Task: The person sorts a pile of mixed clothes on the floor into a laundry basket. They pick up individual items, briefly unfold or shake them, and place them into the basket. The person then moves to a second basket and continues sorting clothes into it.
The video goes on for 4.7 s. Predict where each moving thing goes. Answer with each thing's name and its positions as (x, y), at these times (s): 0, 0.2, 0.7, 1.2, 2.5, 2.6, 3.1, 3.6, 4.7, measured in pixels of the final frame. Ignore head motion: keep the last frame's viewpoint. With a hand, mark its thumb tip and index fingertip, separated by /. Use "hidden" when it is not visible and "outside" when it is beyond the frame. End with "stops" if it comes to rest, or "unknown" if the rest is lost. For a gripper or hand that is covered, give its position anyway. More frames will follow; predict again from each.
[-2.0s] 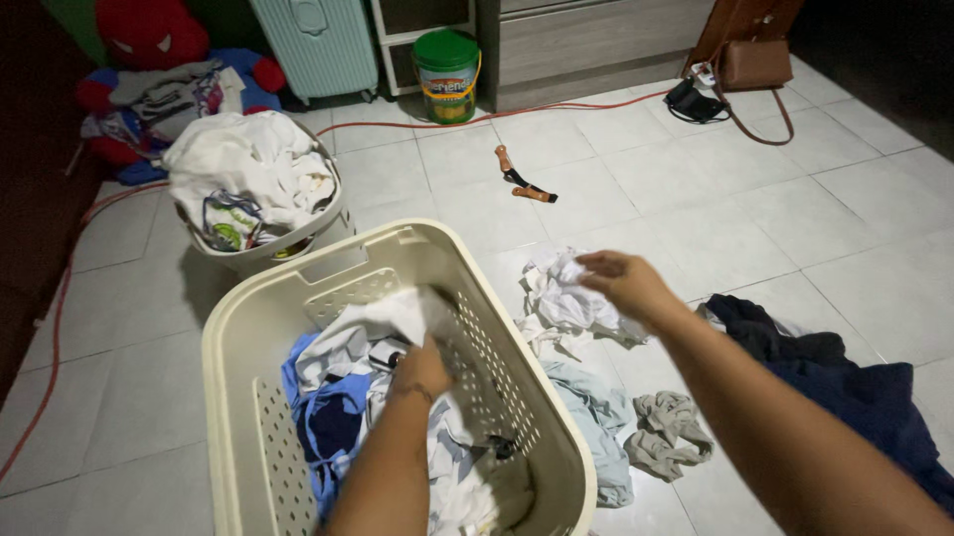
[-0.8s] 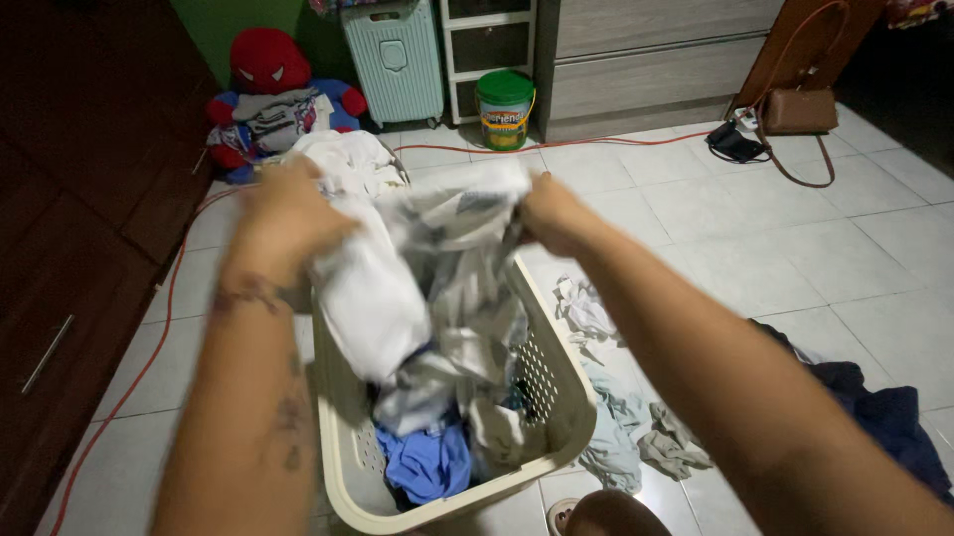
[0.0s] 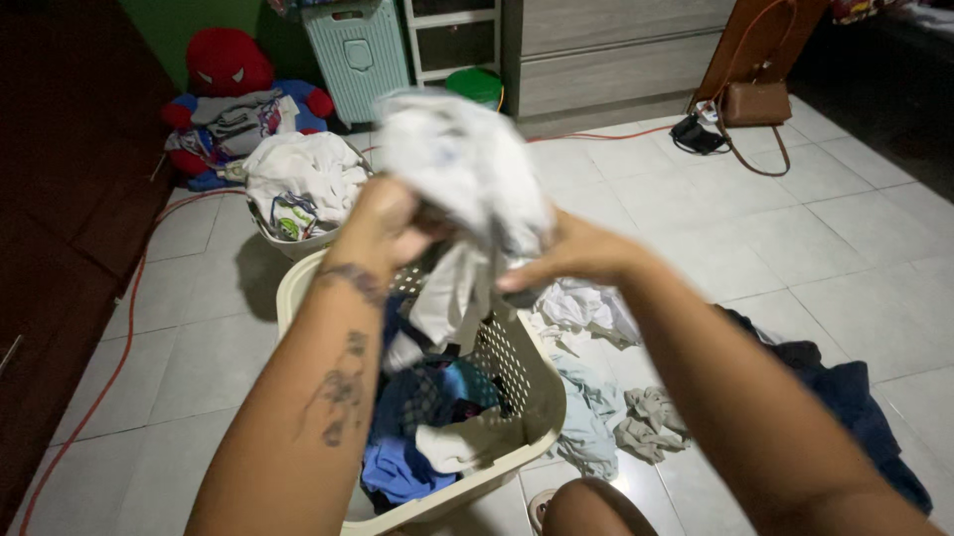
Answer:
white garment with black and grey pattern: (465, 194) (543, 155) (631, 152) (588, 272) stops
small cream cloth: (465, 444) (465, 444) (465, 444) (465, 444) (635, 151) (641, 165) (605, 265) stops
blue plaid cloth: hidden hidden hidden hidden (409, 417) (409, 417) (418, 426) (598, 307) (688, 436)
left hand: (446, 157)/(462, 160) (526, 169)/(537, 154) (447, 439)/(427, 423) (438, 440)/(426, 427) (434, 331)/(425, 322) (432, 363)/(421, 349) (418, 384)/(413, 387) (575, 293)/(570, 295) (453, 300)/(463, 285)
right hand: (511, 274)/(500, 185) (539, 207)/(547, 181) (639, 186)/(669, 162) (578, 274)/(581, 258) (638, 155)/(639, 133) (644, 176)/(655, 146) (619, 259)/(614, 243) (611, 303)/(604, 282) (679, 316)/(674, 301)

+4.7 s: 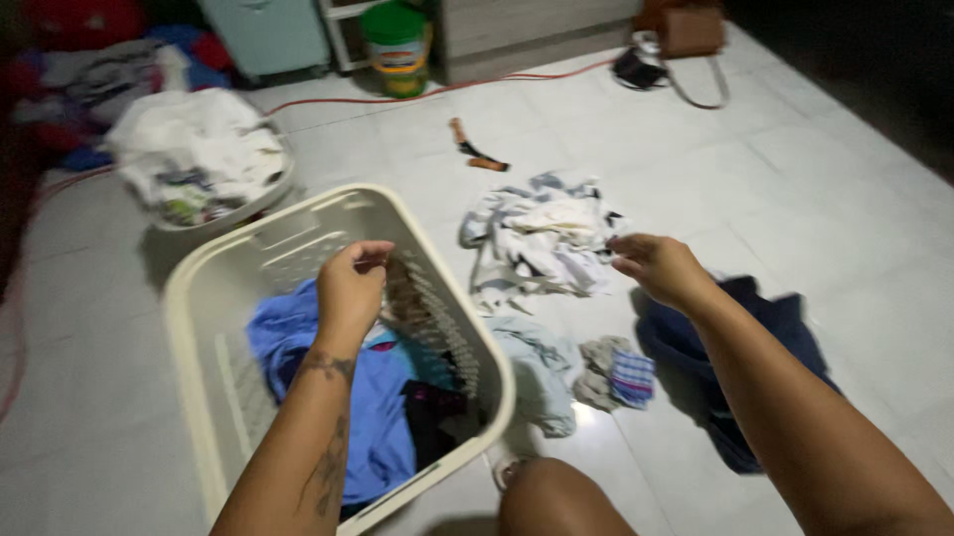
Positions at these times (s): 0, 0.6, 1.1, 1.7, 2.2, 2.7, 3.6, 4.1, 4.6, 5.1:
small white and teal patterned garment: (354, 284) (354, 284) (303, 267) (288, 273) (365, 202) (654, 318) (624, 358) (624, 358) hidden hidden
beige underwear: (405, 295) (405, 295) (405, 295) (405, 295) (405, 295) (399, 297) (587, 228) (640, 322) (530, 387) (530, 387)
blue shirt: (350, 395) (350, 395) (350, 395) (350, 395) (350, 395) (350, 395) (350, 395) (339, 383) (328, 387) (226, 284)
left hand: (378, 270)/(388, 252) (376, 297)/(347, 258) (296, 270)/(293, 269) (286, 278)/(270, 285) (346, 269)/(341, 248) (390, 318)/(381, 326) (432, 223)/(437, 200) (329, 403)/(325, 403) (305, 299)/(318, 299) (219, 215)/(220, 203)
right hand: (614, 265)/(610, 249) (416, 262)/(404, 251) (395, 320)/(380, 321) (340, 307)/(352, 294) (380, 218)/(388, 201) (646, 330)/(667, 300) (637, 190)/(620, 162) (666, 320)/(675, 290) (510, 264)/(507, 245) (338, 199)/(326, 196)

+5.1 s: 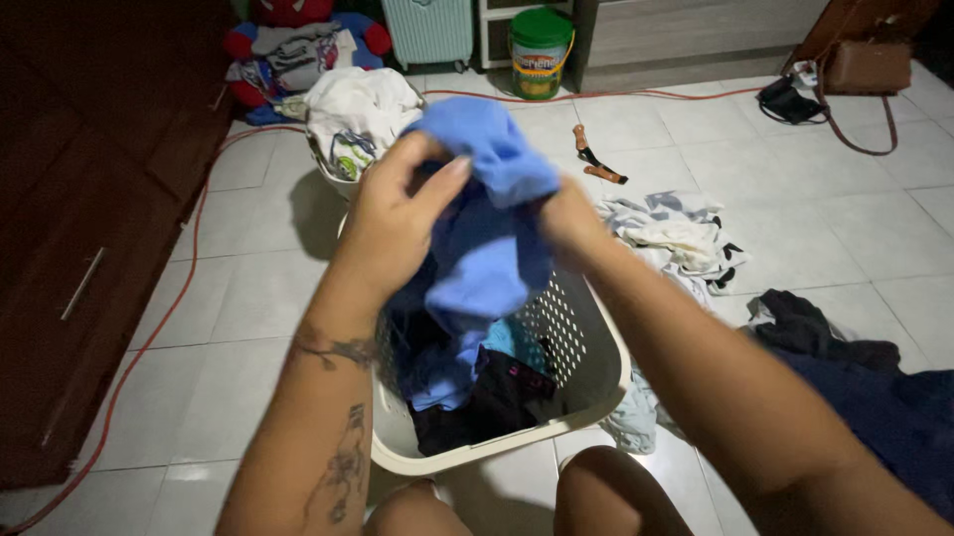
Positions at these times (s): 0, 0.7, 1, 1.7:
blue shirt: (477, 231) (558, 200) (533, 162) (551, 127)
left hand: (461, 178)/(459, 169) (474, 204)/(481, 206) (473, 94)/(500, 89) (520, 156)/(525, 157)
right hand: (517, 186)/(501, 182) (597, 187)/(579, 166) (484, 262)/(495, 201) (597, 175)/(609, 106)

